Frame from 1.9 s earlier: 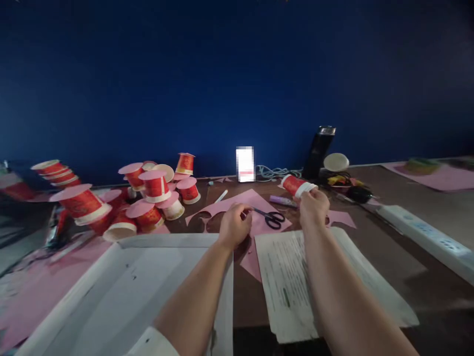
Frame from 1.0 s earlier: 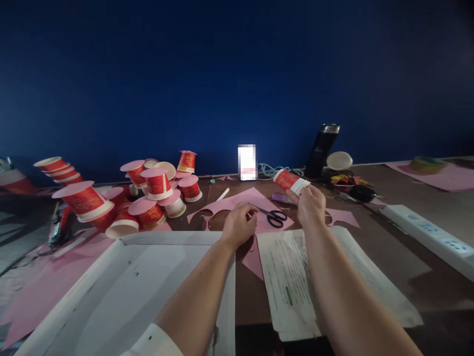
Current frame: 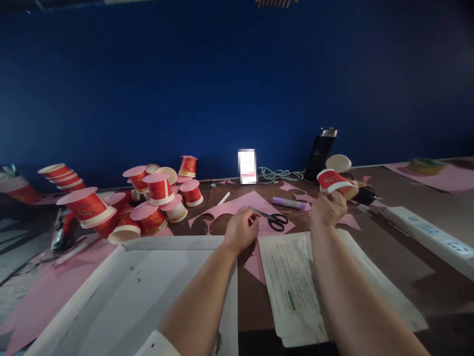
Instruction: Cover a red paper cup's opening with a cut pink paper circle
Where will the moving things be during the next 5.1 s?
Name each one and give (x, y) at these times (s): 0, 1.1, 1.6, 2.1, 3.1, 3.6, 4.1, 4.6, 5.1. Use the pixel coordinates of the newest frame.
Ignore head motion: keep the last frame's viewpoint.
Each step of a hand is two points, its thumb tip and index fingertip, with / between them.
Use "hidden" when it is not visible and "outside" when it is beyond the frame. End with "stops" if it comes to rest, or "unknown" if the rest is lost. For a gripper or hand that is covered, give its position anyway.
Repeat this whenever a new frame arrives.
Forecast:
short stack of red paper cups: hidden (373, 225) (373, 225) (442, 252) (334, 192) stops
white marker pen: (223, 199) (223, 199) (226, 198) (227, 200) (223, 200) (224, 199) (222, 202) (220, 193) (206, 184)
left hand: (257, 219)/(261, 217) (242, 200)/(234, 196) (222, 199)/(221, 195) (227, 197)/(228, 194) (215, 204)/(216, 202) (220, 204)/(217, 206) (219, 208)/(217, 206) (217, 203)/(215, 205) (205, 193)/(208, 196)

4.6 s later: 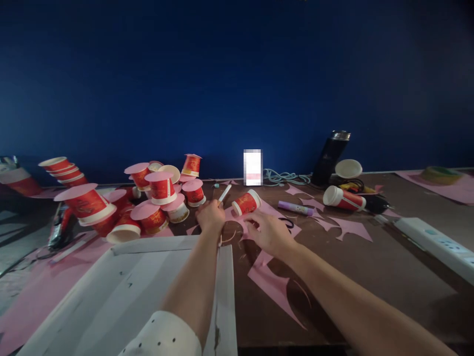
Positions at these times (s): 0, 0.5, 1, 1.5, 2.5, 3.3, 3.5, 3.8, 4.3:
red paper cup: (246, 203) (246, 203) (246, 203) (246, 203) (246, 203) (246, 203) (260, 217) (258, 218) (261, 200)
white marker pen: (224, 195) (209, 185) (219, 175) (238, 189) (242, 205) (245, 178) (240, 180) (244, 187) (241, 178)
shallow white cardboard box lid: (141, 300) (140, 298) (137, 305) (197, 325) (271, 324) (256, 283) stops
left hand: (220, 205)/(218, 207) (209, 194)/(211, 197) (216, 186)/(219, 190) (234, 203)/(238, 208) (240, 216)/(248, 223) (243, 195)/(245, 192) (240, 195)/(243, 194) (242, 197)/(245, 198) (240, 192)/(241, 193)
right hand: (250, 223)/(245, 223) (212, 300)/(214, 294) outside/(210, 324) outside/(268, 355) (352, 324)/(341, 314) (276, 193)/(275, 190) (265, 202)/(269, 194) (260, 206)/(260, 201) (274, 193)/(271, 188)

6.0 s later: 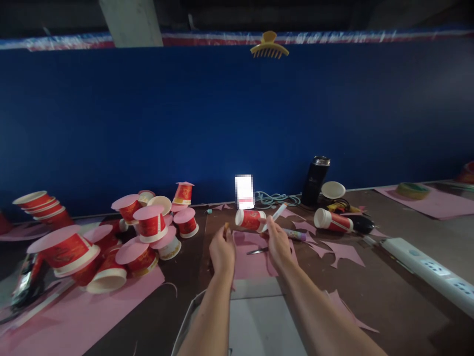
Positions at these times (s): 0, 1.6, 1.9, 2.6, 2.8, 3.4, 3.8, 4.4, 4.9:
red paper cup: (251, 220) (227, 215) (235, 217) (246, 211) (241, 208) (238, 213) (242, 215) (247, 216) (247, 216)
white marker pen: (277, 215) (268, 221) (263, 223) (270, 223) (269, 223) (263, 225) (273, 234) (271, 241) (268, 236)
small orange pen cap: (226, 230) hidden (218, 224) stops
left hand: (230, 230)/(229, 226) (228, 217)/(229, 216) (236, 220)/(236, 219) (235, 227)/(236, 224) (235, 228)/(235, 226) (231, 226)/(232, 224) (241, 229)/(240, 228) (244, 229)/(243, 229) (248, 230)/(246, 229)
right hand: (272, 216)/(261, 219) (264, 222)/(255, 220) (260, 225)/(251, 225) (268, 222)/(260, 218) (268, 222)/(259, 219) (261, 223)/(251, 225) (260, 229)/(257, 221) (258, 233)/(254, 226) (258, 232)/(255, 225)

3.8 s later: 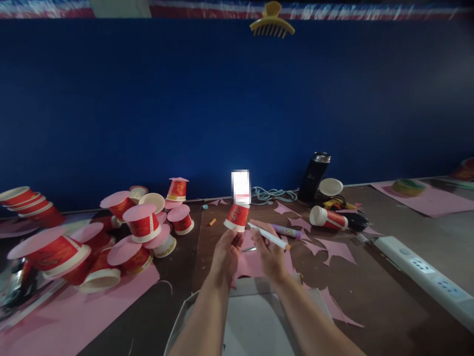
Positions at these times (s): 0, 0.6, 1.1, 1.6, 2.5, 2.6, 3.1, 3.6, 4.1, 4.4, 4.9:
white marker pen: (268, 236) (265, 245) (263, 238) (262, 238) (261, 238) (260, 238) (260, 238) (260, 238) (259, 238) (259, 238) (265, 239)
right hand: (254, 232)/(252, 222) (253, 235)/(249, 228) (253, 234)/(249, 227) (252, 234)/(248, 226) (251, 233)/(247, 228) (251, 233)/(248, 228) (250, 234)/(247, 229) (250, 235)/(246, 230) (249, 234)/(246, 232) (248, 235)/(247, 234) (255, 232)/(252, 224)

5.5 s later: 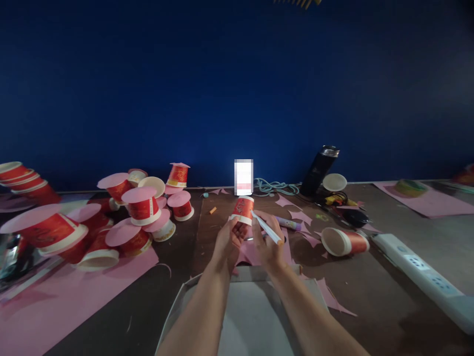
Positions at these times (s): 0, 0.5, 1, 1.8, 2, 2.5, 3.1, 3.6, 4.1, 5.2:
short stack of red paper cups: (344, 242) (361, 257) (361, 236) stops
white marker pen: (267, 228) (335, 234) (317, 219) (278, 223) (275, 225) (270, 224) (269, 181) (247, 184) (259, 176) (263, 219)
right hand: (257, 223)/(254, 213) (335, 223)/(324, 219) (321, 209)/(313, 221) (263, 219)/(260, 214) (259, 221)/(255, 217) (256, 221)/(254, 217) (258, 182)/(256, 184) (244, 189)/(243, 184) (251, 180)/(253, 182) (252, 217)/(249, 212)

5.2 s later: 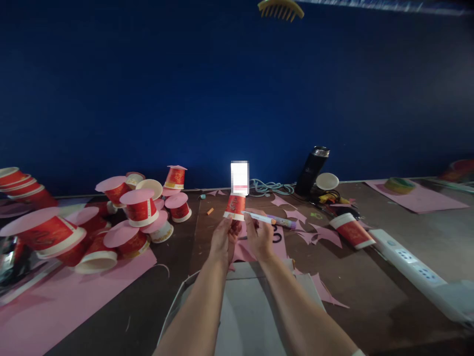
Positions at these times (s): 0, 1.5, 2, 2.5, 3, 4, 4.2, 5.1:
white marker pen: (258, 218) (259, 218) (259, 218) (260, 218) (260, 217) (260, 217) (271, 216) (267, 216)
right hand: (248, 216)/(244, 211) (246, 216)/(244, 212) (246, 216)/(244, 213) (247, 216)/(244, 214) (247, 216)/(245, 213) (247, 216)/(245, 214) (260, 210)/(259, 205) (260, 210)/(264, 201)

